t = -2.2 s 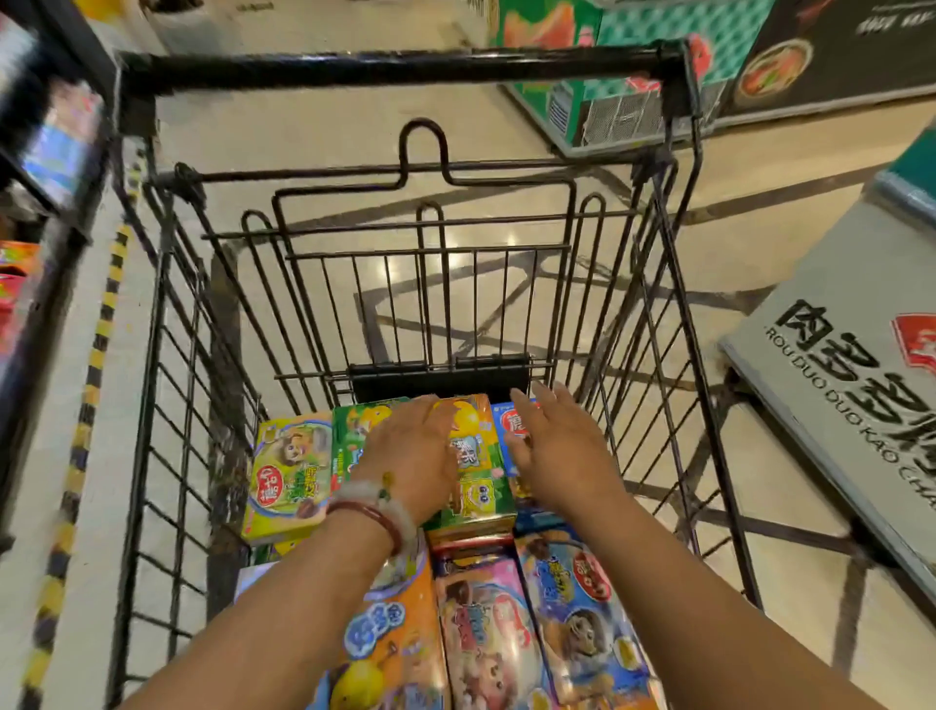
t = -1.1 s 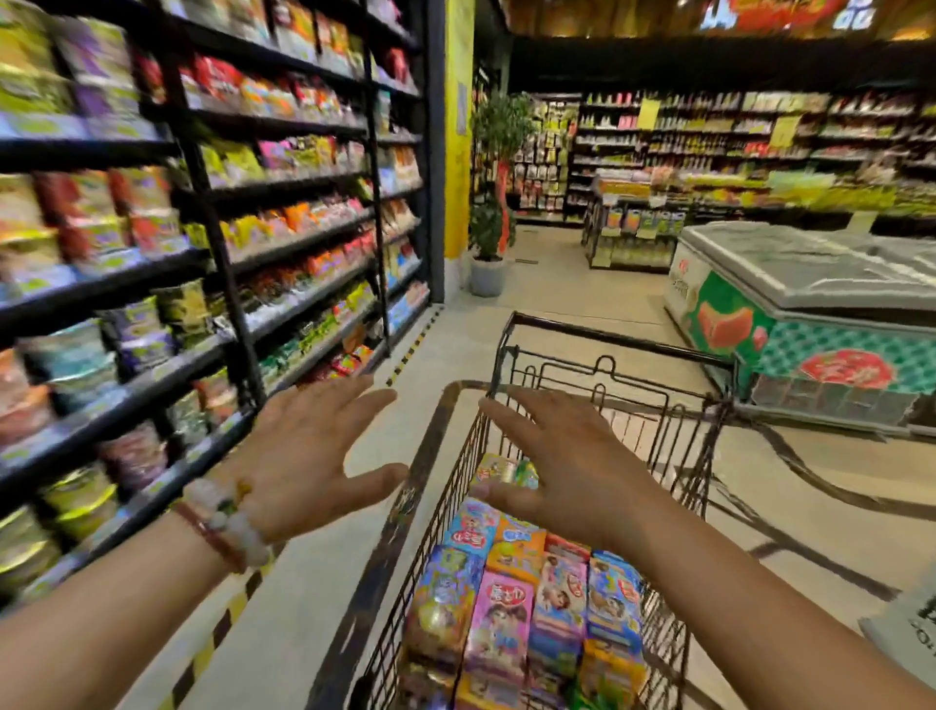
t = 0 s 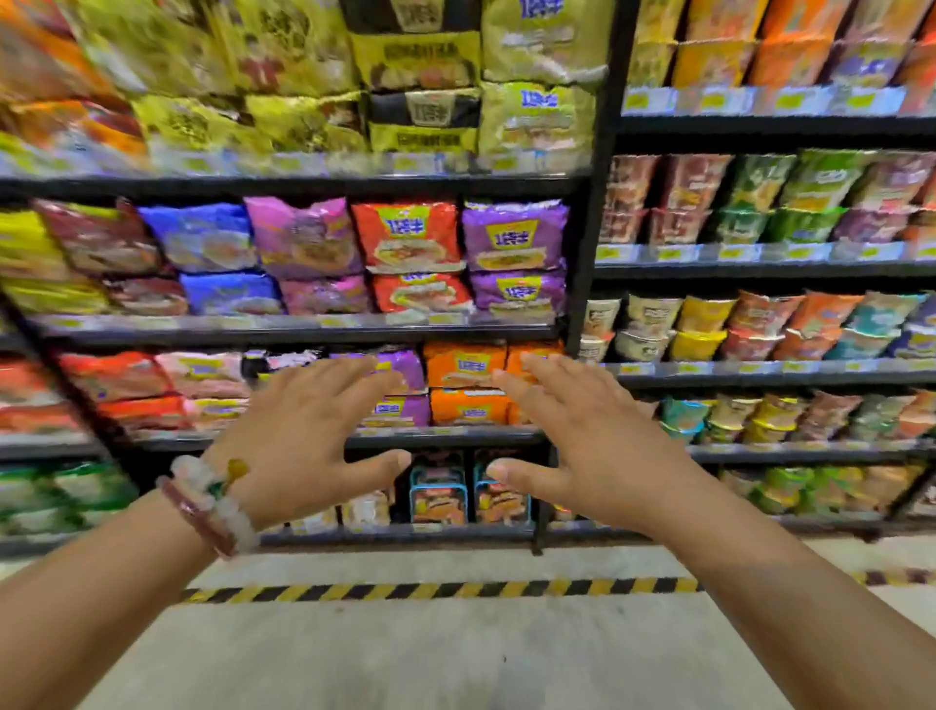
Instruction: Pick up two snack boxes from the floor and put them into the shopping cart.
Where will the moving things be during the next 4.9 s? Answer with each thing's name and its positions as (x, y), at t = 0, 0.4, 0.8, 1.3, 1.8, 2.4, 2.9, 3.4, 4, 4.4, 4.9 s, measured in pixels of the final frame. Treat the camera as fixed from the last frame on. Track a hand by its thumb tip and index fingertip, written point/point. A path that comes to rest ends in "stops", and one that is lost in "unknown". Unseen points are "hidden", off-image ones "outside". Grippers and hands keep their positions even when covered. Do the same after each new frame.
left hand: (420, 451)/(405, 370) (128, 430)/(114, 362) outside unknown
right hand: (495, 463)/(487, 354) (231, 404)/(205, 330) (54, 412)/outside outside unknown

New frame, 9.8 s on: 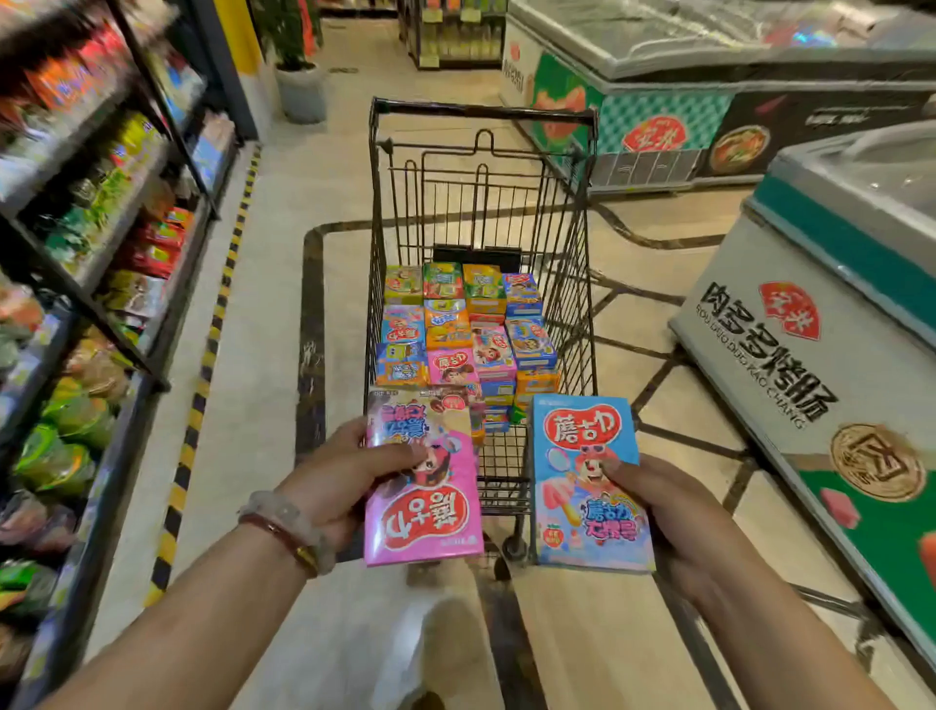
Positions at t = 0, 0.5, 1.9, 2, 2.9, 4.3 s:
pink and brown snack box: (421, 476) (468, 367) (488, 353) (487, 347) (492, 222) hidden
light blue snack box: (589, 483) (585, 375) (526, 342) (524, 338) (523, 217) hidden
left hand: (434, 467)/(431, 434) (481, 330)/(469, 335) (503, 350)/(490, 358) (503, 342)/(492, 343) (436, 138)/(423, 134) unknown
right hand: (599, 464)/(579, 461) (590, 334)/(580, 347) (518, 342)/(521, 331) (516, 338)/(520, 329) (484, 157)/(467, 118) unknown

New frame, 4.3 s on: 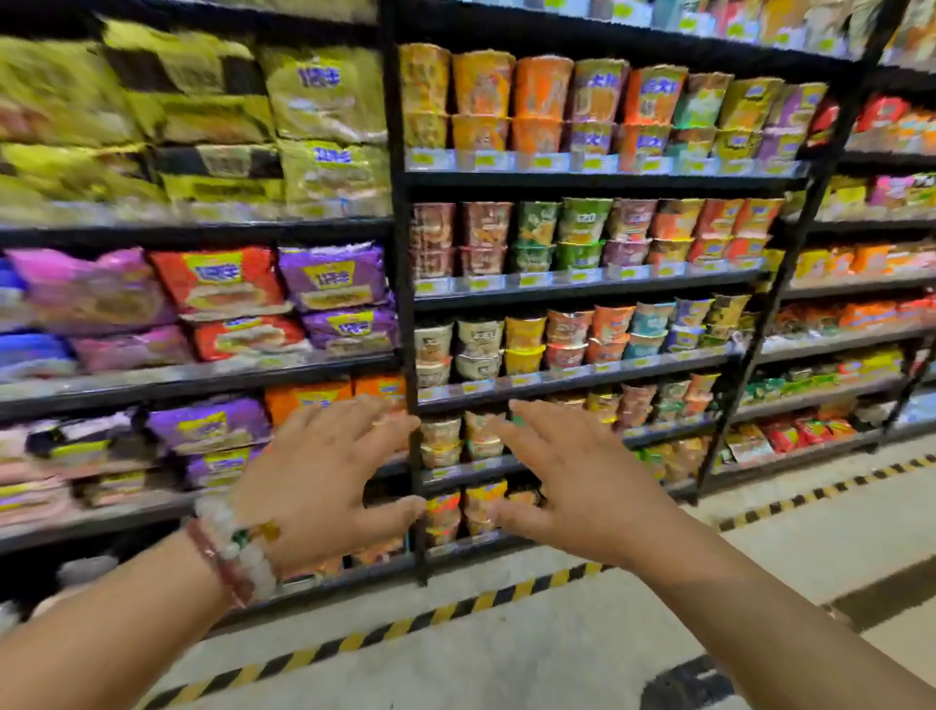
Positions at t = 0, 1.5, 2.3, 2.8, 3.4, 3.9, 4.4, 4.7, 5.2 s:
right hand: (451, 496)/(460, 399) outside unknown

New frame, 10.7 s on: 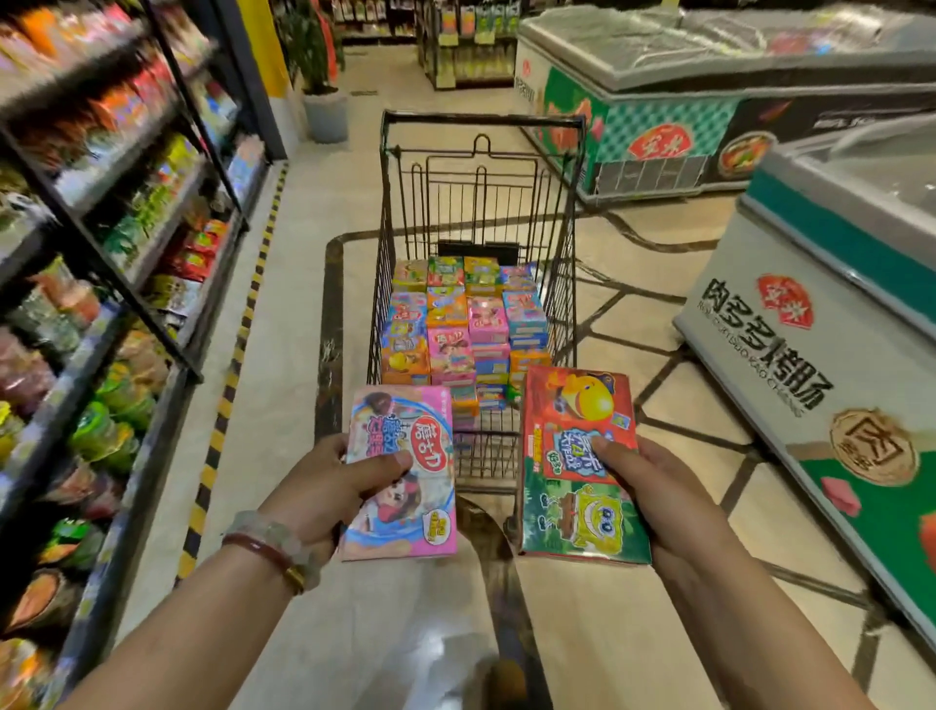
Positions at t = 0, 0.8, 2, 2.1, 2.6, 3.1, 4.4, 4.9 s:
pink snack box with blue swirl: (401, 471) (391, 285) (422, 234) (423, 237) (418, 259) (412, 244) (409, 252) (409, 252)
red and green SpongeBob snack box: (582, 464) (501, 298) (468, 242) (468, 251) (454, 265) (448, 255) stops
left hand: (410, 458)/(413, 441) (398, 283)/(397, 285) (423, 239)/(417, 240) (424, 241)/(418, 240) (416, 257)/(399, 252) (418, 259)/(413, 245) (404, 162)/(401, 151) (343, 109)/(323, 64)
right hand: (587, 439)/(578, 437) (502, 281)/(500, 283) (471, 233)/(477, 233) (469, 239)/(476, 245) (458, 254)/(467, 261) (434, 262)/(441, 265) (428, 184)/(428, 179) (379, 90)/(388, 65)

